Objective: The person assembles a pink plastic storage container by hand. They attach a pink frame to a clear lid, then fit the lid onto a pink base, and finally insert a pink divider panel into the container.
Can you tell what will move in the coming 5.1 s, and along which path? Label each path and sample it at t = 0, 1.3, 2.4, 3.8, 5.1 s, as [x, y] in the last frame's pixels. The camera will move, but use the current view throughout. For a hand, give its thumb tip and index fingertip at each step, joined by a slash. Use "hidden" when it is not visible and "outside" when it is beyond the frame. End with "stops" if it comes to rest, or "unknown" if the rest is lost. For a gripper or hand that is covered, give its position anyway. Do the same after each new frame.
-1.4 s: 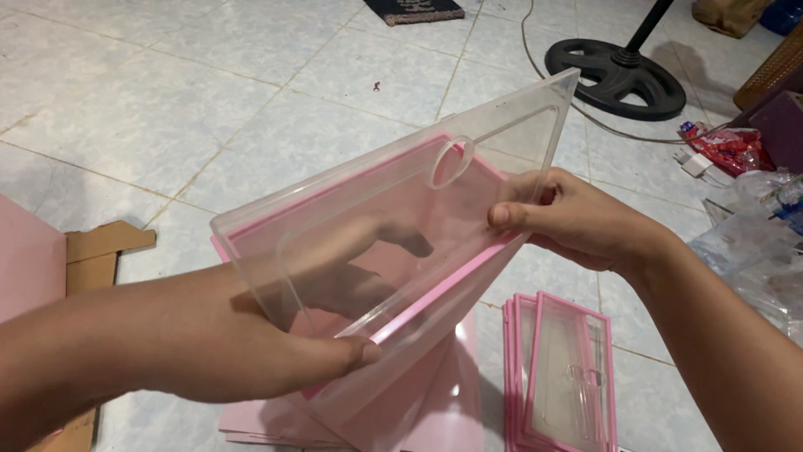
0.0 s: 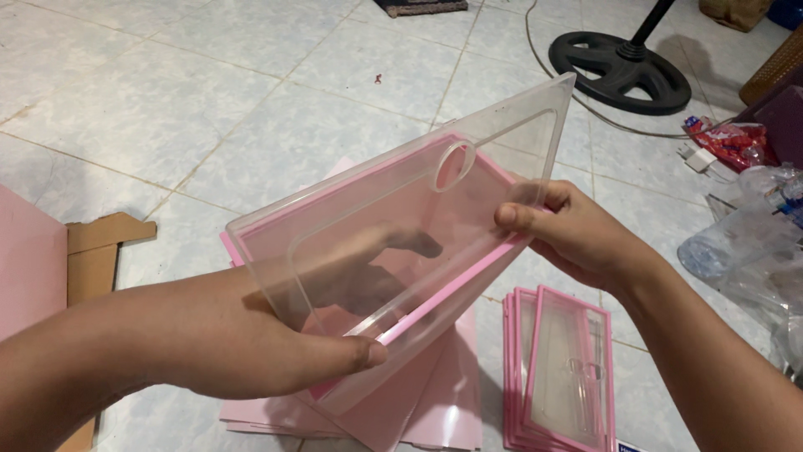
pink storage box with clear hinged lid: [395, 266] [396, 257] [397, 241] [366, 228] [365, 219]
left hand: [367, 354]/[426, 254] [379, 340]/[372, 287] [363, 302]/[282, 172] [326, 306]/[326, 233] [316, 292]/[322, 190]
right hand: [507, 213]/[501, 218] [523, 223]/[516, 227] [515, 197]/[496, 199] [375, 284]/[358, 223] [408, 194]/[463, 143]

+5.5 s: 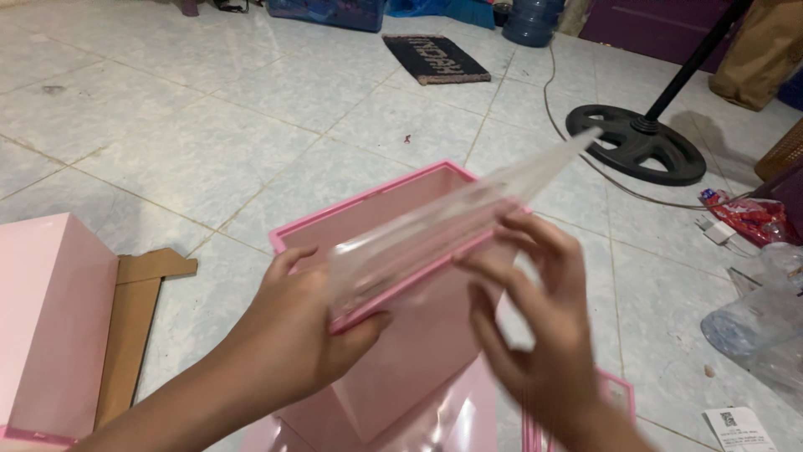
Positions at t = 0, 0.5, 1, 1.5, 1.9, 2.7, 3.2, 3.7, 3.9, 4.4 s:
pink storage box with clear hinged lid: [399, 289] [367, 256] [372, 258] [388, 279] [407, 301] [418, 359] [420, 371] [403, 333] [408, 328] [415, 340]
left hand: [386, 327]/[402, 287] [350, 310]/[354, 277] [345, 317]/[349, 290] [373, 311]/[390, 269] [375, 320]/[395, 290] [362, 425]/[397, 380] [357, 440]/[400, 393] [387, 415]/[415, 350] [410, 424]/[424, 359] [433, 325]/[453, 331]
right hand: [474, 292]/[460, 260] [369, 365]/[391, 276] [365, 370]/[393, 289] [396, 354]/[422, 284] [492, 266]/[599, 184] [522, 396]/[473, 364] [538, 398]/[497, 380] [529, 259]/[537, 234] [573, 222]/[550, 220] [541, 219]/[517, 222]

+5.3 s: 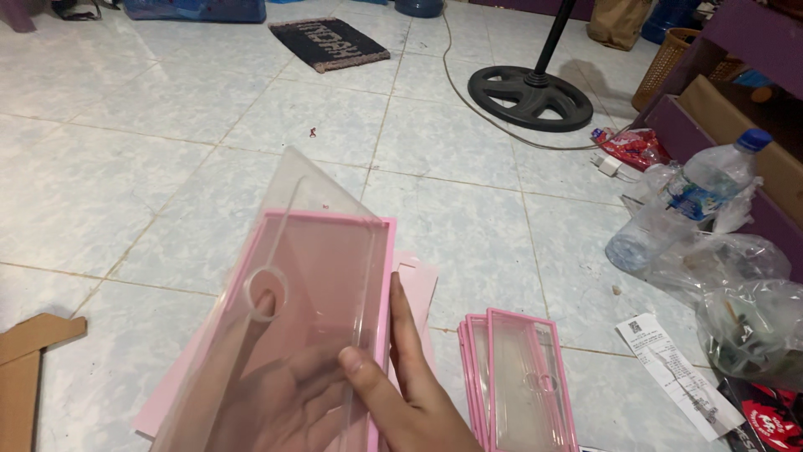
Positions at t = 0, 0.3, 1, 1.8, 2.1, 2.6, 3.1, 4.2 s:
pink storage box with clear hinged lid: [301, 339] [282, 336] [262, 335] [252, 343] [259, 338] [238, 339] [237, 336] [262, 332]
left hand: [267, 294]/[381, 349] [237, 299]/[358, 342] [292, 338]/[321, 329] [320, 347]/[354, 323] [288, 334]/[326, 334] [253, 322]/[329, 316] [262, 319]/[329, 317] [275, 284]/[341, 286]
right hand: [355, 356]/[389, 279] [340, 362]/[373, 275] [323, 354]/[348, 265] [326, 356]/[340, 272] [329, 346]/[348, 284] [326, 366]/[337, 301] [324, 380]/[337, 313] [322, 231]/[312, 195]

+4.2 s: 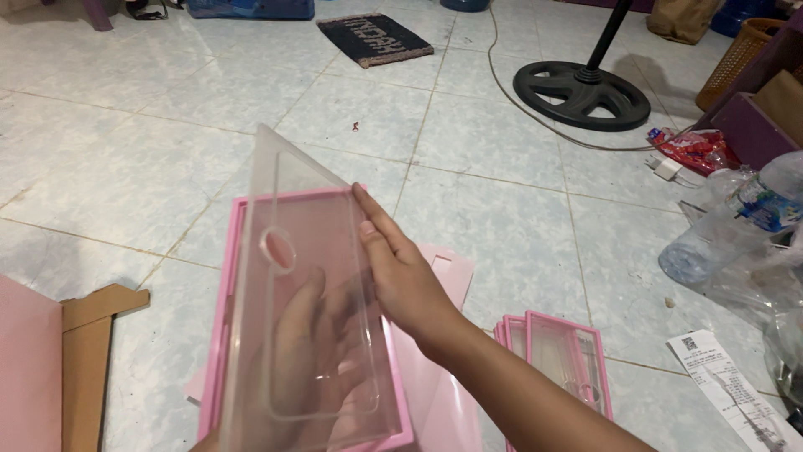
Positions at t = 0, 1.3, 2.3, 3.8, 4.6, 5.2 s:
pink storage box with clear hinged lid: [304, 320] [306, 365] [303, 382] [295, 320] [297, 324] [292, 320]
left hand: [319, 275]/[378, 281] [268, 312]/[293, 294] [228, 354]/[256, 340] [222, 423]/[213, 361] outside/[234, 389] outside/[234, 394]
right hand: [365, 226]/[355, 191] [410, 268]/[420, 227] [345, 285]/[326, 253] [404, 386]/[410, 349] [409, 403]/[384, 370] [391, 401]/[374, 371]

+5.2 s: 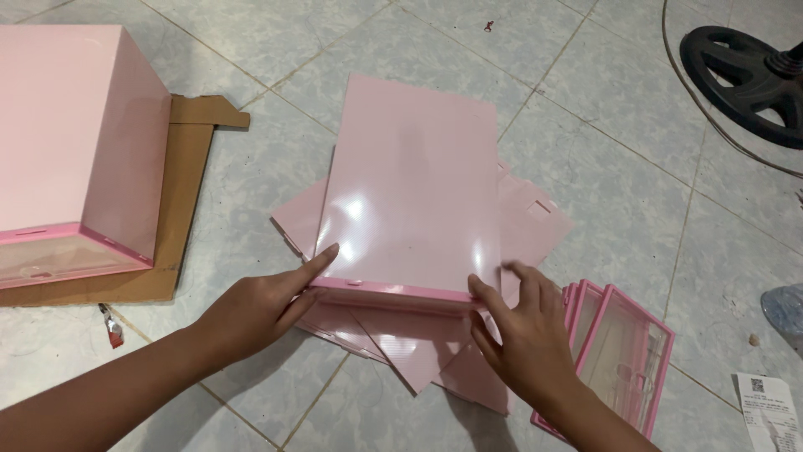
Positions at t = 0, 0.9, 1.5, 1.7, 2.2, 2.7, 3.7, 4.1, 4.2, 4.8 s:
pink storage box with clear hinged lid: [412, 201] [457, 253] [403, 236] [407, 229] [435, 81] outside [91, 95] [77, 119] [77, 115] [98, 130]
left hand: [315, 297]/[337, 244] [366, 92]/outside [284, 95]/[271, 87] [332, 216]/[288, 183] [269, 32]/outside outside outside outside outside outside
right hand: [474, 315]/[472, 282] [608, 204]/[595, 193] [493, 142]/[511, 164] [478, 136]/[486, 138] outside/[572, 58] outside [75, 180]/[75, 89] [94, 206]/[96, 121] [92, 217]/[105, 126] [91, 215]/[106, 172]

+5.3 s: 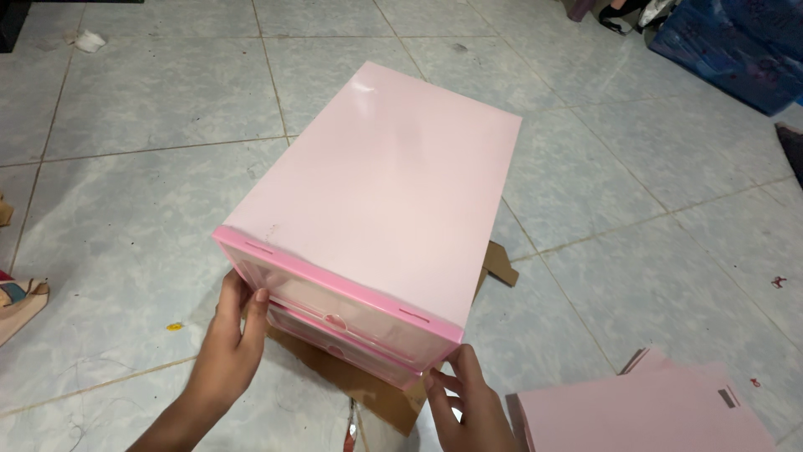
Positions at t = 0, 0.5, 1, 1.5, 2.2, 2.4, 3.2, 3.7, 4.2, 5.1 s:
pink storage box with clear hinged lid: [374, 220] [364, 204] stops
pink foldable plastic sheet: [634, 412] [634, 412] [634, 412] [634, 412] outside outside outside outside outside outside
left hand: [262, 293]/[258, 265] [248, 306]/[191, 259] outside outside outside outside unknown
right hand: [430, 380]/[436, 347] [446, 444]/[458, 350] outside outside outside outside unknown

